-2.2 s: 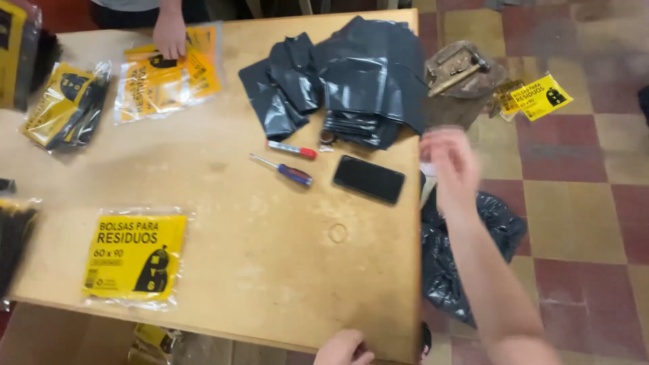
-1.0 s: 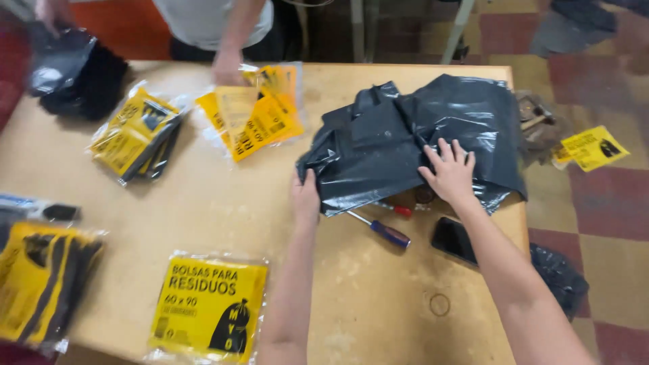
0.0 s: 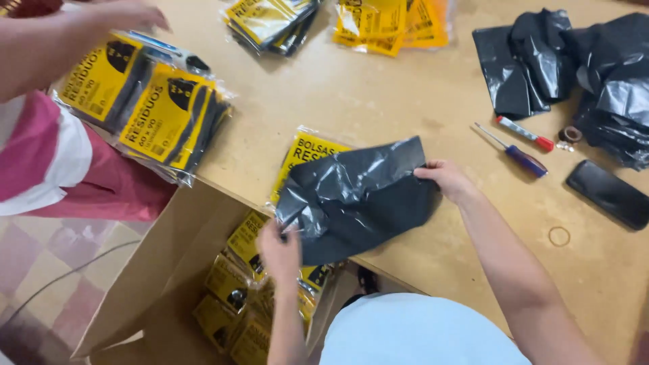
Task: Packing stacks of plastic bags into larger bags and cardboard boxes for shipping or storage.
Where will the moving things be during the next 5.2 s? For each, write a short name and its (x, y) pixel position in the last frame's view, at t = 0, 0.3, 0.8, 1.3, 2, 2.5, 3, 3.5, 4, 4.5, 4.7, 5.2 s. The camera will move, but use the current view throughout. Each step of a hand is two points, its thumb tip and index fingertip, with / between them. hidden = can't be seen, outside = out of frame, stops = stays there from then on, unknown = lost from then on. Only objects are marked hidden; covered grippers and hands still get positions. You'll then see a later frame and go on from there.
black plastic bag: (355, 201) (338, 215) (324, 217) (324, 224) (386, 186) (342, 205) (376, 229) (377, 204) (419, 189) (446, 196) (457, 208) (494, 206)
left hand: (296, 228)/(279, 221) (367, 211)/(360, 201) (344, 216)/(344, 213) (347, 226)/(341, 229) (260, 202)/(260, 211) (224, 160)/(218, 152) (331, 231)/(338, 214) (260, 154)/(264, 140) (289, 164)/(285, 166) (380, 212)/(364, 204) (396, 199)/(398, 196) (430, 217)/(432, 190)
right hand: (410, 174)/(417, 171) (370, 192)/(370, 189) (346, 219)/(361, 215) (358, 229)/(366, 224) (539, 140)/(544, 150) (377, 264)/(377, 227) (454, 263)/(464, 253) (488, 227)/(481, 215) (533, 178)/(522, 176) (509, 236)/(528, 213) (496, 238)/(509, 236) (499, 229)/(503, 200)

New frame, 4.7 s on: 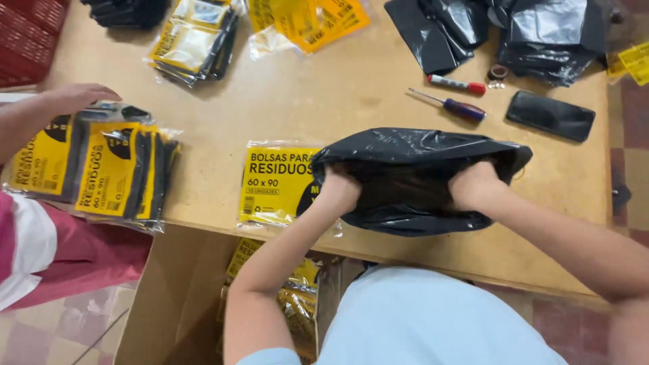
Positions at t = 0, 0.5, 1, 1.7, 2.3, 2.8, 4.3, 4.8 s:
black plastic bag: (416, 180) (450, 167) (444, 167) stops
thick stack of yellow bag packs: hidden hidden hidden outside outside outside (280, 351) (295, 344)
left hand: (352, 190)/(353, 188) (388, 198)/(382, 171) (328, 228)/(330, 227) (375, 318)/(375, 317) outside outside outside (286, 342)/(276, 349)
right hand: (452, 199)/(464, 192) (458, 189)/(454, 160) (352, 231)/(354, 214) (351, 286)/(346, 283) (285, 364)/(279, 355) outside/(259, 363) (262, 335)/(251, 321) (276, 350)/(289, 333)

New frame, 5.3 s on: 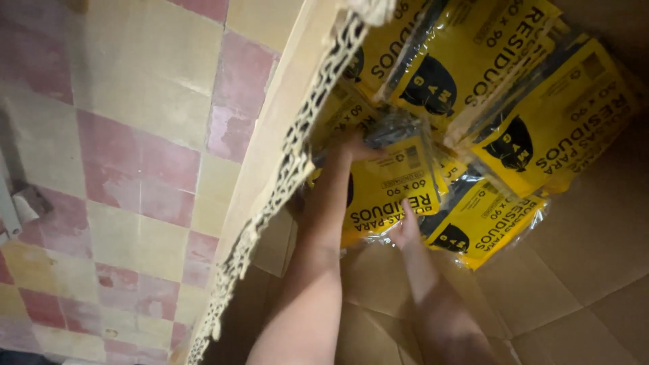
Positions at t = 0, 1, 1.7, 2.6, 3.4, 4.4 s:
thick stack of yellow bag packs: (385, 182) outside outside outside outside outside
left hand: (393, 156)/(364, 137) outside outside outside outside outside
right hand: (405, 195)/(391, 196) outside outside outside outside outside

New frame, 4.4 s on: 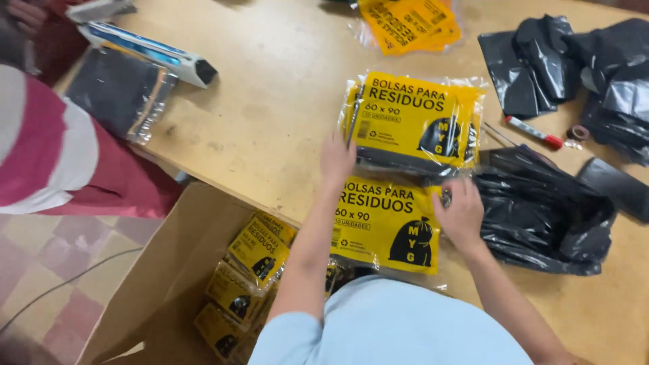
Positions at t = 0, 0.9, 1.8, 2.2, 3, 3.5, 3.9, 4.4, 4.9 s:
yellow bag pack: (421, 122) (404, 219) (385, 219) (385, 219) (385, 219) hidden hidden hidden hidden
yellow bag pack: hidden (418, 128) (426, 124) (427, 125) (485, 110) (398, 217) (390, 222) (382, 221) (382, 219)
left hand: (354, 142)/(344, 134) (339, 209)/(337, 211) (388, 133)/(380, 131) (385, 129)/(379, 127) (441, 138)/(438, 133) (339, 216)/(333, 223) (343, 229)/(337, 234) (336, 228)/(333, 223) (340, 226)/(333, 217)
right hand: (434, 193)/(444, 191) (453, 216)/(449, 216) (442, 166)/(456, 149) (441, 164)/(456, 148) (477, 132)/(487, 119) (459, 222)/(455, 221) (453, 232)/(451, 237) (423, 231)/(429, 224) (407, 241)/(417, 232)

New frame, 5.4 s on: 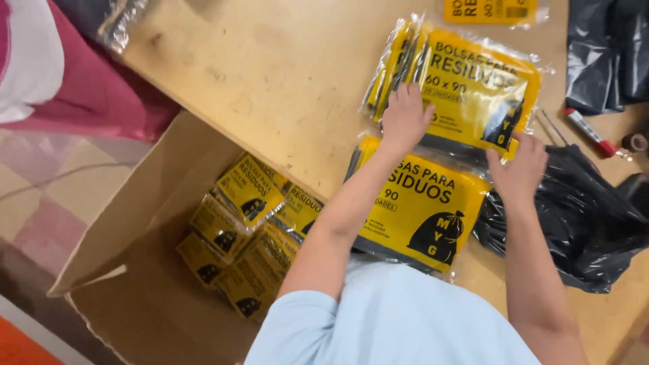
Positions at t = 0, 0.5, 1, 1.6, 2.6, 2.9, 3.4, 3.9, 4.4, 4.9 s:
yellow bag pack: (475, 93) (480, 95) (567, 112) (424, 202) (419, 201) (419, 201) hidden hidden hidden hidden
yellow bag pack: hidden hidden (470, 92) (470, 92) (471, 87) (539, 98) (425, 203) stops
yellow bag pack: hidden hidden hidden hidden hidden (466, 86) (466, 86) (470, 91) (467, 84) (521, 167)
left hand: (434, 107)/(416, 90) (428, 89)/(425, 83) (506, 132)/(509, 125) (369, 180)/(359, 156) (419, 79)/(410, 71) (468, 116)/(478, 107) (365, 183)/(356, 172) (412, 87)/(395, 82) (414, 75)/(403, 66) (398, 144)/(388, 135)
right hand: (492, 149)/(513, 135) (463, 154)/(482, 138) (549, 141)/(571, 131) (460, 217)/(479, 218) (451, 137)/(468, 111) (520, 124)/(560, 113) (476, 217)/(473, 226) (462, 138)/(470, 125) (447, 136)/(452, 114) (540, 175)/(540, 166)

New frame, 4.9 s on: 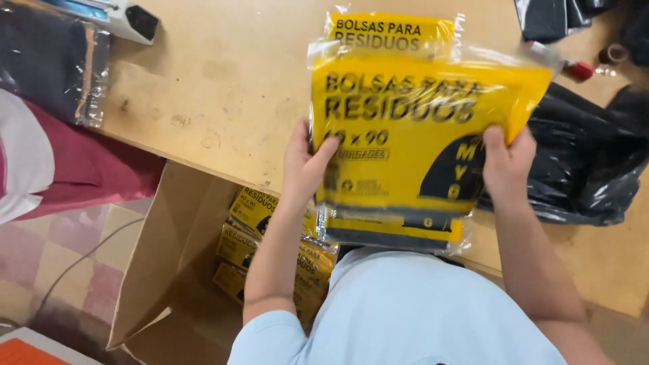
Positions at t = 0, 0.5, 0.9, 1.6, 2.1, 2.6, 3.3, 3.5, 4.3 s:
black plastic bag: (568, 157) (568, 157) (568, 157) (568, 157) (499, 208) (444, 234) (529, 178) (521, 178) (491, 166)
small stack of yellow bag packs: hidden (387, 242) (381, 243) (503, 211) (545, 202) (543, 227) (613, 218) (593, 224) (580, 212)
yellow bag pack: (411, 137) (407, 182) (427, 191) (622, 152) (621, 151) (600, 216) outside outside outside
left hand: (337, 139)/(329, 131) (341, 176)/(315, 173) (374, 183)/(339, 173) (462, 158)/(443, 140) (493, 238)/(469, 214) (423, 169)/(420, 168) outside/(644, 213) (491, 233)/(455, 215) (486, 258)/(484, 255)
right hand: (493, 125)/(493, 115) (452, 192)/(471, 201) (413, 191)/(418, 193) (566, 158)/(563, 132) (598, 155)/(592, 140) (585, 217)/(577, 194) (583, 213)/(578, 207) (572, 208)/(580, 197) (560, 192)/(556, 187)

